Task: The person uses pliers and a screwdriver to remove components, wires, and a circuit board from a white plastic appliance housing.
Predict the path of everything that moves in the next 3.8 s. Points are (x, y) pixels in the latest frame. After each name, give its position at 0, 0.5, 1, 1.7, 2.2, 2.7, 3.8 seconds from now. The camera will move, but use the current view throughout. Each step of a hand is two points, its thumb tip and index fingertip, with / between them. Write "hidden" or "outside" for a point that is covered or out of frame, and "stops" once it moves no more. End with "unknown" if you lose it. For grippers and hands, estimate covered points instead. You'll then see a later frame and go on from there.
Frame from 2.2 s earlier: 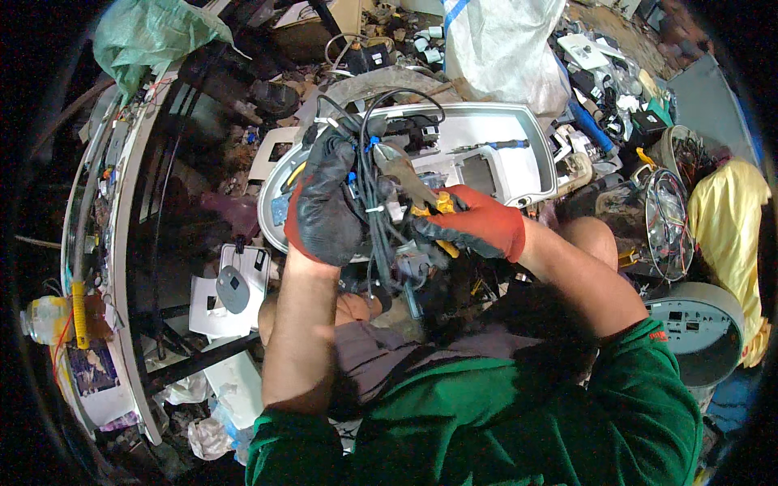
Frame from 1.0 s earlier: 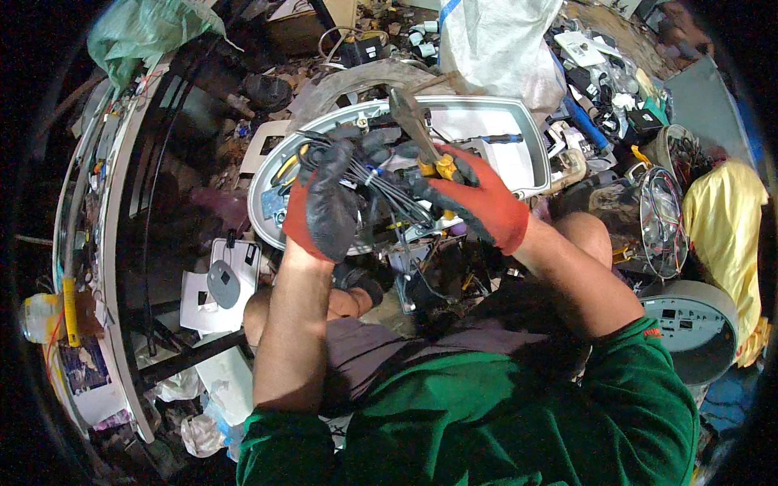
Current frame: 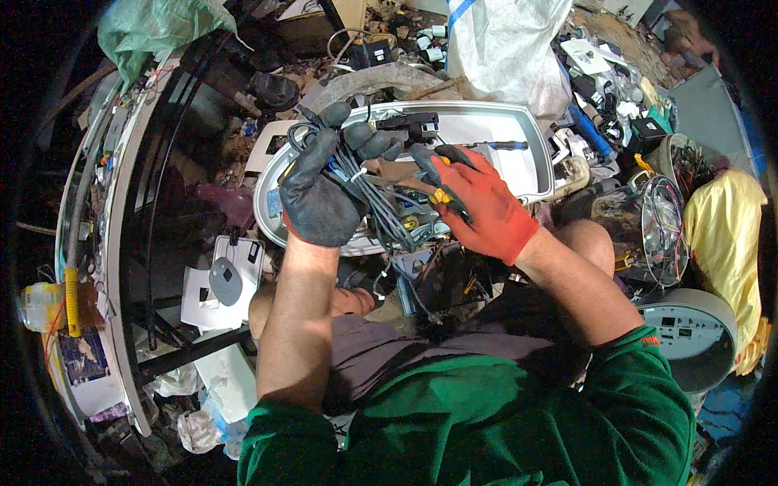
bundle of black cables: (357, 180) (364, 179) (363, 182) (357, 143) (404, 147) (389, 157) (338, 190)
large yellow-handled cutting pliers: (423, 191) (432, 192) (422, 202) (458, 139) (436, 148) (423, 205) (502, 137)
left hand: (319, 139)/(341, 107) (329, 133)/(346, 101) (331, 118)/(348, 109) (303, 118)/(312, 99) (392, 133)/(402, 107) (378, 128)/(380, 108) (310, 137)/(324, 124)
right hand: (448, 210)/(431, 157) (448, 209)/(438, 149) (426, 235)/(426, 186) (438, 166)/(446, 133) (417, 174)/(430, 133) (417, 213)/(415, 168) (489, 161)/(484, 124)

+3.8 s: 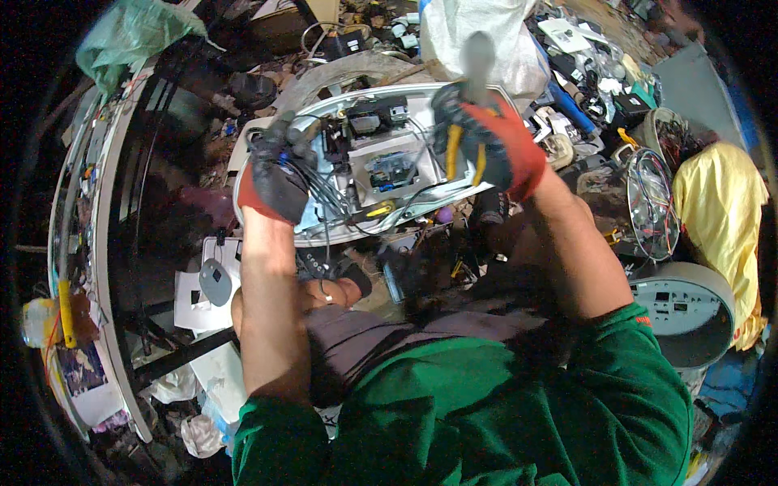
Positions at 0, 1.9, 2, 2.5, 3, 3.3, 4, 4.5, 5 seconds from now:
bundle of black cables: (310, 180) (347, 132) (313, 144) (294, 152) (369, 124) (359, 135) (377, 143) (383, 140) (370, 161)
large yellow-handled cutting pliers: (472, 115) hidden hidden (404, 132) (428, 156) (418, 173) (423, 176) (425, 175) (425, 189)
left hand: (279, 130)/(293, 117) (302, 112)/(308, 95) (266, 120)/(278, 101) (227, 139)/(256, 98) (333, 117)/(337, 84) (334, 111)/(333, 77) (361, 166)/(338, 107) (371, 158)/(349, 104) (338, 122)/(318, 90)

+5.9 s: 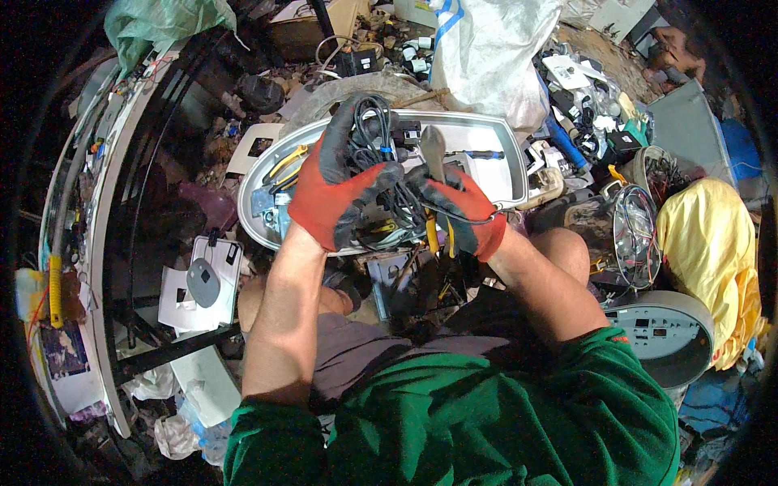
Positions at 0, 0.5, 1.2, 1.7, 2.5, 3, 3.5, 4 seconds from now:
bundle of black cables: (389, 164) (381, 181) (373, 157) (518, 101) (456, 88) (389, 84) (526, 47) (634, 229)
large yellow-handled cutting pliers: (438, 194) (437, 180) (429, 192) (520, 154) (484, 120) (446, 121) (613, 207) (660, 246)
left hand: (386, 172)/(358, 107) (380, 167)/(357, 110) (373, 135)/(348, 86) (379, 220)/(371, 193) (209, 53)/(232, 27) (400, 144)/(409, 98) (430, 190)/(450, 143) (333, 152)/(337, 141)
right hand: (426, 182)/(415, 178) (427, 162)/(409, 158) (423, 206)/(407, 172) (528, 124)/(502, 114) (475, 113)/(484, 98) (455, 103)/(438, 87) (570, 104)/(552, 90) (663, 243)/(668, 250)

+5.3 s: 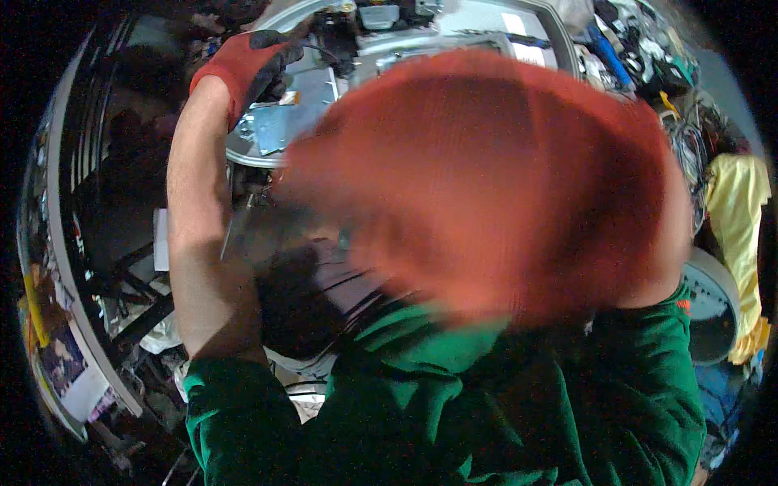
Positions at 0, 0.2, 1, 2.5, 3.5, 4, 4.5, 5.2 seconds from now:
large yellow-handled cutting pliers: (558, 73) (471, 43) (466, 5) (490, 17) (483, 12) (485, 14) (486, 14) hidden
white oval appliance housing: (383, 51) (383, 51) (383, 51) (383, 51) (377, 75) (381, 72) (380, 68) (393, 52)
blue and black screwdriver: (523, 39) hidden hidden hidden hidden hidden hidden outside
left hand: (285, 54)/(273, 54) (261, 56)/(267, 54) (257, 60)/(270, 43) (342, 22)/outside (327, 39)/outside (342, 19)/outside (325, 20)/outside outside
right hand: (353, 184)/(326, 125) (431, 15)/(412, 0) (473, 16)/(442, 3) (515, 34)/(501, 14) (501, 34)/(489, 23) (503, 38)/(494, 17) (502, 41)/(496, 25) outside

